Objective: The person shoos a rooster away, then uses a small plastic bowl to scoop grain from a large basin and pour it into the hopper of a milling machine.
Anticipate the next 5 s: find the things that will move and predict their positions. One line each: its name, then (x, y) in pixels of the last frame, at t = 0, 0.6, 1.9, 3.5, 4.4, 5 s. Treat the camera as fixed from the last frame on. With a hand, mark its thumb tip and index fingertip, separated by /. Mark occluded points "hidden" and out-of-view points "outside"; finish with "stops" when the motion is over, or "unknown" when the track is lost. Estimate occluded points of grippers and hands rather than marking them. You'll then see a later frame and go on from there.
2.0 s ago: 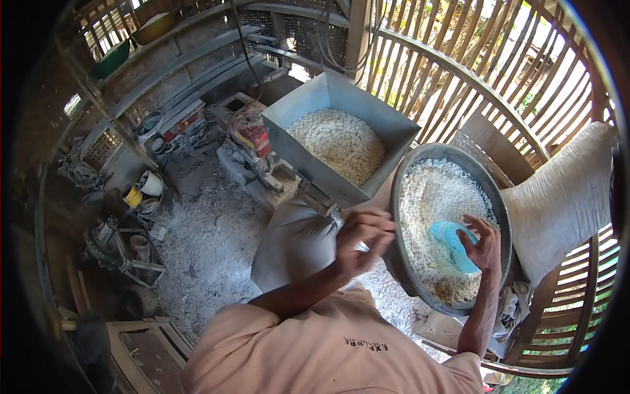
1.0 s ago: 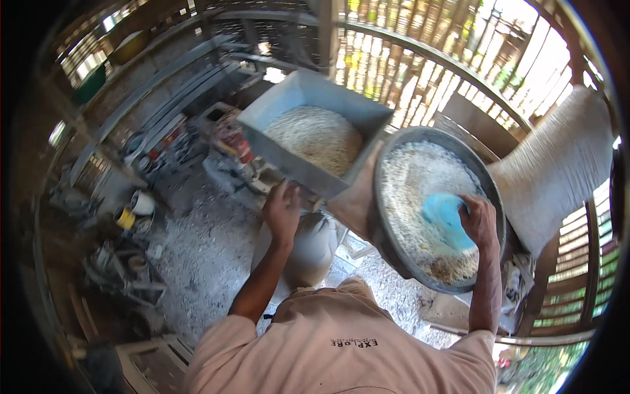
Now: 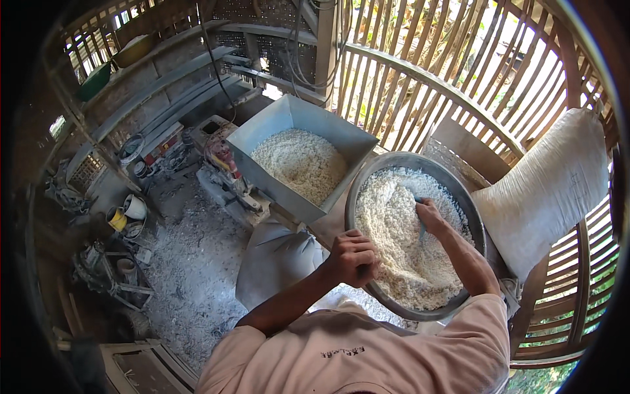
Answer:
small light blue plastic bowl: (417, 217) (434, 213) (400, 115) (438, 251) stops
left hand: (378, 261)/(362, 266) (393, 226)/(391, 221) (390, 233)/(395, 224) (281, 202)/(275, 204) (265, 187)/(268, 196) (266, 187)/(268, 197)
right hand: (410, 203)/(407, 208) (455, 208)/(448, 207) (426, 104)/(421, 92) (453, 249)/(446, 244) stops

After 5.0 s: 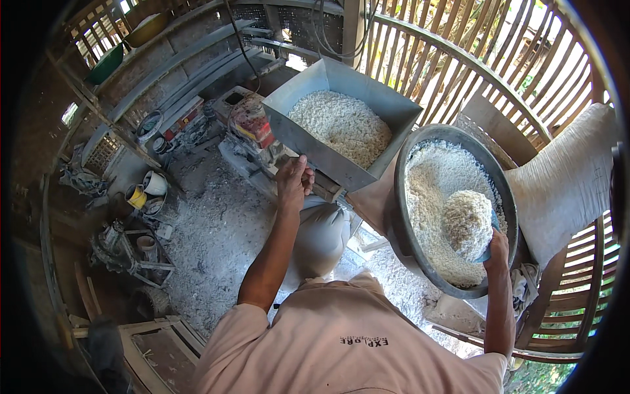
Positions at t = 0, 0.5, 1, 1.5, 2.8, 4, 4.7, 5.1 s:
small light blue plastic bowl: (471, 228) (472, 226) (471, 226) (468, 169) (492, 153) (431, 220) (466, 187) (425, 95)
left hand: (301, 155)/(303, 165) (302, 155)/(302, 165) (302, 156)/(303, 166) (303, 138)/(294, 151) (470, 132)/(472, 120) (470, 175)/(473, 164) (468, 226)/(472, 222) (428, 143)/(432, 139)
right hand: (487, 225)/(480, 222) (488, 226)/(481, 223) (488, 226)/(481, 223) (487, 163)/(476, 159) (508, 146)/(509, 134) (445, 206)/(440, 208) (484, 186)/(477, 179) (449, 94)/(438, 90)

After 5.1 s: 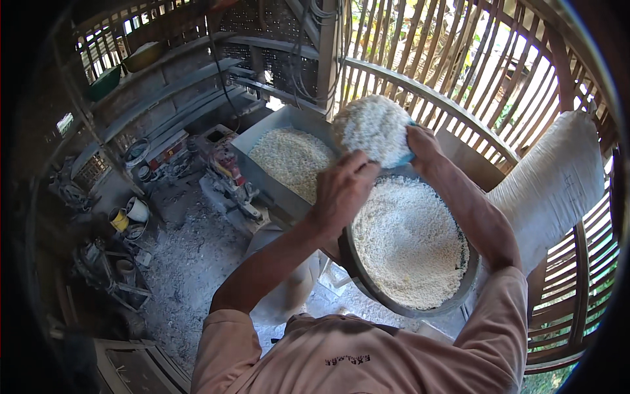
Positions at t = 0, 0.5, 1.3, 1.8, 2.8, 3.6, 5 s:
small light blue plastic bowl: (378, 134) (319, 111) (444, 198) (385, 230) (398, 240) (417, 225) (383, 110)
left hand: (370, 176)/(374, 172) (319, 167)/(317, 166) (380, 224)/(388, 215) (377, 210)/(382, 202) (380, 208)/(381, 204) (365, 195)/(370, 193) (378, 203)/(379, 201)
right hand: (400, 131)/(391, 128) (339, 107)/(329, 91) (455, 197)/(455, 183) (381, 219)/(379, 220) (404, 228)/(398, 227) (428, 214)/(423, 214) (408, 100)/(400, 84)

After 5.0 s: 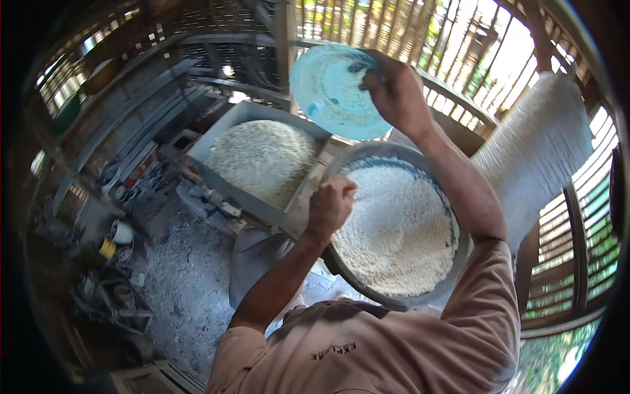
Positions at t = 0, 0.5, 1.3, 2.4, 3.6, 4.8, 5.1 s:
small light blue plastic bowl: (341, 92) (395, 226) (398, 224) (409, 225) (403, 228) stops
left hand: (353, 190)/(353, 188) (392, 210)/(389, 206) (406, 191)/(401, 187) (405, 188)/(400, 186) (424, 182)/(418, 183) (445, 235)/(443, 226) (432, 215)/(434, 206)
right hand: (368, 76)/(358, 60) (407, 229)/(403, 224) (404, 219)/(405, 215) (412, 197)/(414, 197) (395, 198)/(397, 190) (411, 208)/(412, 184) (401, 213)/(403, 194)

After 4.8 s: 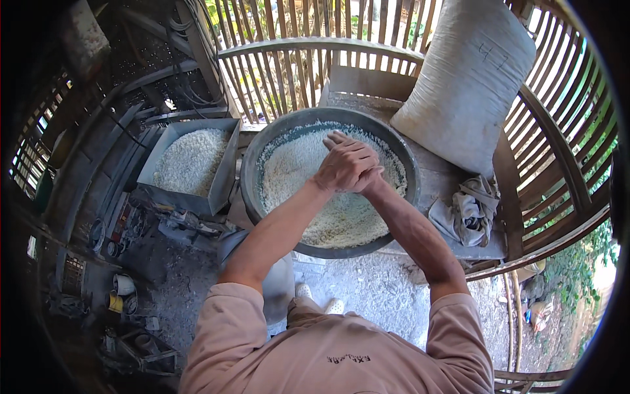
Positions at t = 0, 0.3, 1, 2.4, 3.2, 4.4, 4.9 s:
left hand: (379, 173)/(373, 165) (359, 159)/(358, 150) (331, 127)/(323, 136) (323, 130)/(316, 137) (334, 132)/(328, 137) (328, 133)/(331, 132) (329, 133)/(332, 132)
right hand: (336, 160)/(329, 138) (330, 168)/(323, 149) (331, 169)/(324, 155) (341, 160)/(333, 147) (332, 162)/(338, 154) (333, 171)/(343, 160) (334, 171)/(343, 160)

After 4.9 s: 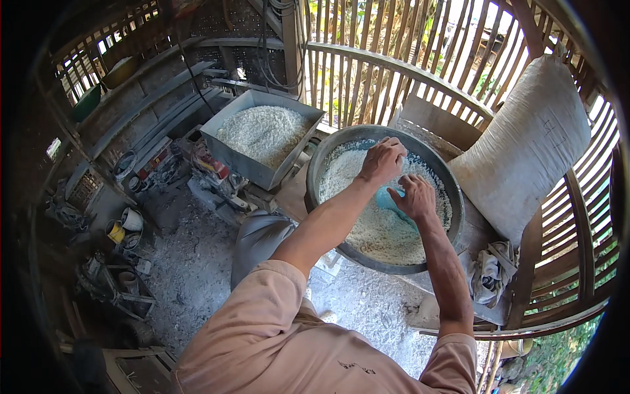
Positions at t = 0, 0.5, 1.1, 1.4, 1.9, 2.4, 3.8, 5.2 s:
left hand: (398, 156)/(401, 156) (400, 145)/(405, 138) (246, 182)/(243, 182) (244, 184)/(241, 184) (230, 169)/(231, 173) (230, 168)/(227, 168) (265, 201)/(267, 214) (395, 177)/(399, 176)

